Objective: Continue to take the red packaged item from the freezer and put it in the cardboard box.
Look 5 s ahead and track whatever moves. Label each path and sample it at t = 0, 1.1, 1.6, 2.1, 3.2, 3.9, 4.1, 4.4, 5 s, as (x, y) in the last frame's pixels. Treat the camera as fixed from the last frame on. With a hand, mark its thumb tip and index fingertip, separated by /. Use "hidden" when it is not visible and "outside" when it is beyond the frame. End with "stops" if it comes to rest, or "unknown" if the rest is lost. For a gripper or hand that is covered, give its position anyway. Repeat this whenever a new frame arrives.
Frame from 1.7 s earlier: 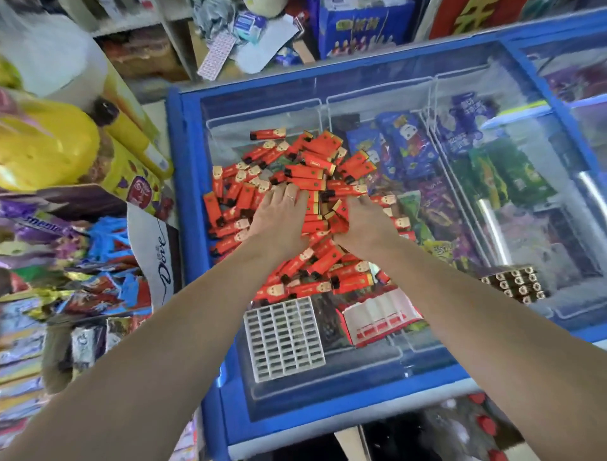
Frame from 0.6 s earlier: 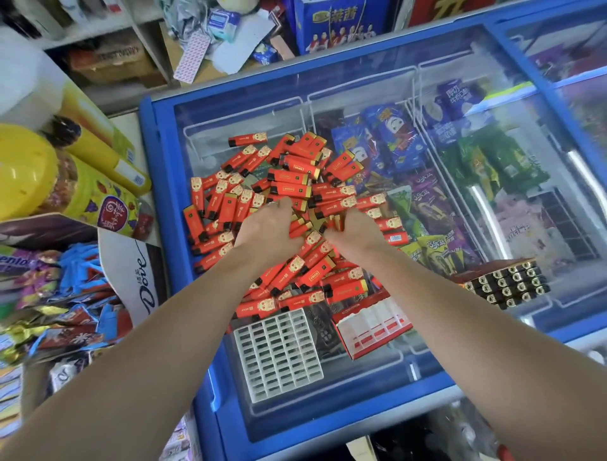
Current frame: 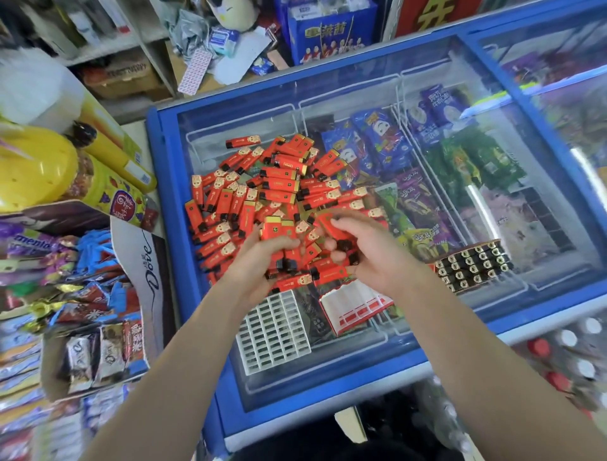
bunch of red lighters: (278, 242) (301, 293) (308, 286) (306, 286) (312, 286) (312, 286) (311, 288) (306, 286) (311, 289)
small bunch of red lighters: (339, 230) (366, 316) (354, 308) (348, 306) (364, 293) hidden hidden hidden hidden
left hand: (307, 247)/(282, 230) (325, 294)/(313, 284) (332, 289)/(314, 274) (328, 290)/(315, 276) (334, 295)/(317, 273) (335, 295)/(317, 271) (337, 294)/(318, 272) (330, 288)/(315, 272) (337, 289)/(325, 279)
right hand: (331, 226)/(321, 219) (359, 308)/(358, 309) (342, 298)/(343, 298) (340, 284)/(341, 311) (368, 297)/(360, 286) (353, 297)/(348, 299) (349, 294)/(352, 299) (359, 291)/(364, 297) (380, 304)/(368, 297)

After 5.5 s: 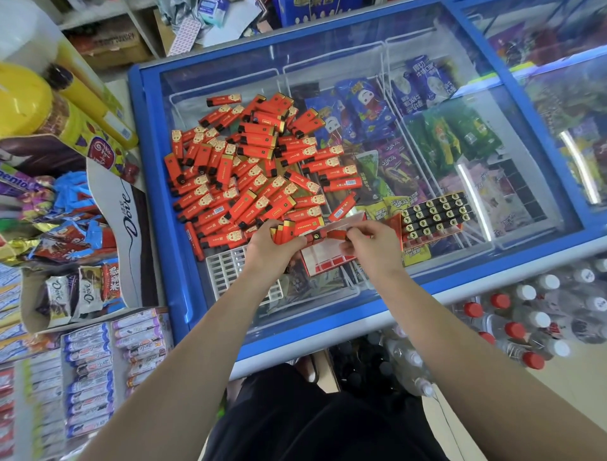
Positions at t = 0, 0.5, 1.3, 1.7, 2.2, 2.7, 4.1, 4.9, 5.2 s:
bunch of red lighters: (283, 235) (282, 234) (280, 234) (288, 234) (299, 239) (284, 234) (279, 233) (295, 226) (291, 233)
red lighter: (336, 235) (327, 232) (322, 233) hidden hidden hidden hidden hidden hidden
red lighter: hidden hidden hidden hidden (313, 241) (362, 232) (343, 227) hidden hidden
red lighter: hidden hidden hidden hidden hidden hidden hidden (316, 240) (347, 231)
left hand: (304, 237)/(294, 230) (305, 238)/(294, 230) (303, 233)/(292, 230) (298, 199)/(287, 212) (306, 210)/(308, 225) (304, 224)/(296, 230) (299, 220)/(292, 227) (304, 205)/(311, 219) (308, 221)/(305, 227)
right hand: (354, 233)/(343, 232) (332, 233)/(332, 233) (331, 223)/(334, 257) (302, 251)/(309, 248) (316, 257)/(314, 240) (375, 239)/(368, 227) (355, 236)/(346, 221) (320, 251)/(318, 240) (360, 243)/(357, 226)

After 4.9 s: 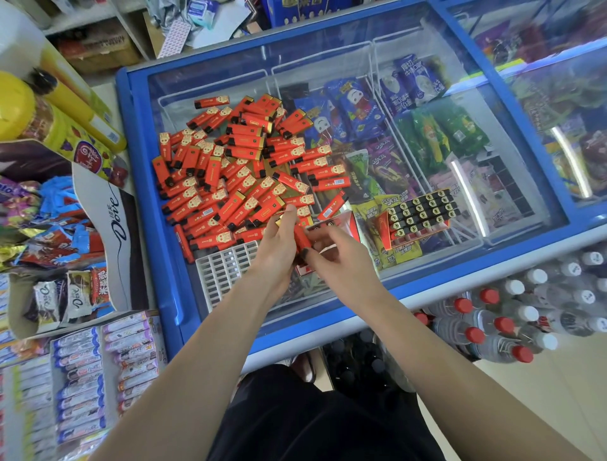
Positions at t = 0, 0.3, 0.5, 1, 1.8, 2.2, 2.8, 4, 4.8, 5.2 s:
bunch of red lighters: (283, 226) (279, 233) (276, 237) (278, 237) (280, 237) (278, 238) (275, 250) (274, 239) stops
red lighter: (303, 240) (334, 230) (352, 230) (346, 223) (346, 218) (344, 218) hidden hidden hidden hidden
red lighter: hidden hidden hidden hidden hidden hidden hidden (313, 250) (299, 244) (296, 246)
left hand: (290, 205)/(299, 219) (295, 220)/(292, 227) (293, 234)/(287, 230) (292, 235)/(292, 230) (295, 235)/(294, 230) (290, 232)/(295, 231) (273, 225)/(281, 228) (285, 232)/(291, 229) (291, 236)/(290, 233) (287, 231)/(292, 234)
right hand: (307, 250)/(305, 240) (346, 242)/(343, 224) (370, 232)/(358, 217) (356, 227)/(348, 220) (349, 223)/(350, 217) (347, 219)/(360, 226) (323, 232)/(325, 242) (314, 252)/(316, 247) (301, 246)/(305, 242) (295, 250)/(305, 251)

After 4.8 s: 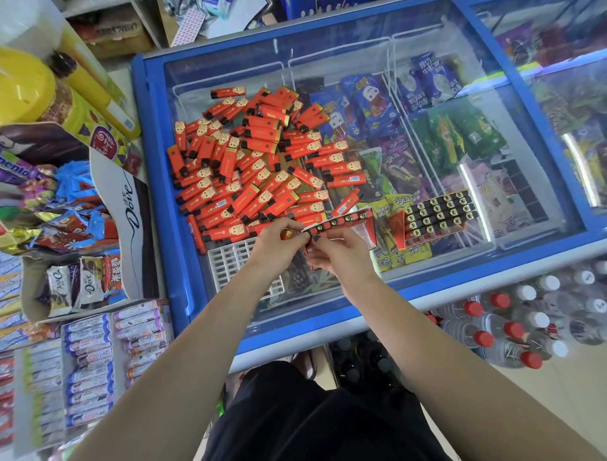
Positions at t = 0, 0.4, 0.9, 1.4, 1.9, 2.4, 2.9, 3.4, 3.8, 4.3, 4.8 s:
red lighter: hidden hidden (294, 247) (339, 250) (330, 241) (327, 238) (323, 237) hidden hidden hidden hidden
small bunch of red lighters: hidden hidden hidden hidden hidden hidden hidden hidden hidden (268, 160) (257, 131)
left hand: (306, 232)/(304, 229) (302, 226)/(307, 229) (281, 236)/(290, 231) (309, 228)/(308, 226) (308, 235)/(308, 228) (308, 235)/(309, 228) (300, 225)/(299, 223) (244, 212)/(231, 193) (256, 205)/(241, 196) (229, 172)/(218, 163) (237, 166)/(219, 151)
right hand: (316, 241)/(320, 238) (309, 245)/(319, 247) (300, 261)/(309, 256) (352, 249)/(344, 239) (335, 246)/(326, 237) (332, 231)/(334, 232) (334, 228)/(341, 249) (293, 196)/(279, 186) (282, 206)/(273, 197) (267, 175)/(266, 161) (260, 150)/(262, 119)

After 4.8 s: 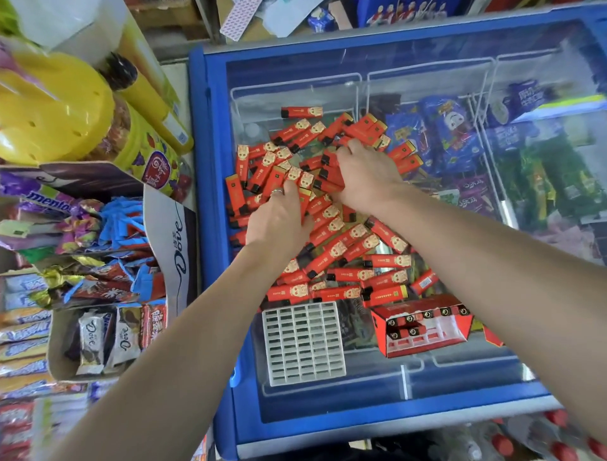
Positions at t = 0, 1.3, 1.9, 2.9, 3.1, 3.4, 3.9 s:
bunch of red lighters: (302, 202) (359, 266) (382, 337) (409, 377) (416, 378) (415, 375) (371, 316)
small bunch of red lighters: (334, 169) (395, 262) (465, 328) (462, 376) (477, 382) (475, 384) (455, 335)
left hand: (307, 212)/(287, 189) (387, 226)/(358, 228) (409, 315)/(401, 310) (440, 392)/(427, 360) (441, 395)/(435, 363) (440, 392)/(441, 365) (405, 324)/(369, 288)
right hand: (334, 193)/(342, 155) (369, 260)/(361, 259) (431, 326)/(424, 325) (454, 357)/(440, 349) (464, 360)/(458, 364) (453, 368)/(455, 380) (448, 326)/(448, 328)

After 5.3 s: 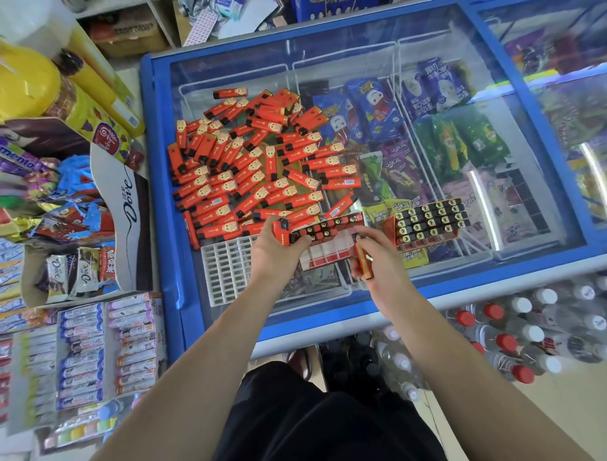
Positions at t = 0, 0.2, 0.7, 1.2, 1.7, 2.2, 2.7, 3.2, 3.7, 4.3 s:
bunch of red lighters: (282, 231) (282, 231) (282, 232) (282, 232) (281, 232) (281, 257) (283, 255) (278, 250) (279, 246) (282, 266)
small bunch of red lighters: (362, 260) (356, 250) (349, 235) (345, 230) hidden hidden hidden hidden hidden hidden
red lighter: hidden hidden hidden hidden hidden (295, 264) (305, 262) (367, 242) (359, 230) (355, 225)
left hand: (306, 235)/(273, 212) (306, 234)/(272, 211) (307, 234)/(274, 212) (307, 234)/(275, 212) (307, 232)/(274, 211) (294, 233)/(290, 236) (298, 232)/(300, 242) (294, 241)/(291, 245) (298, 238)/(292, 240) (283, 229)/(292, 249)
right hand: (357, 243)/(351, 231) (359, 243)/(355, 229) (356, 241)/(346, 231) (346, 232)/(346, 229) (346, 228)/(352, 231) (321, 242)/(327, 251) (311, 275)/(301, 243) (373, 237)/(371, 221) (359, 234)/(354, 224) (360, 224)/(367, 240)

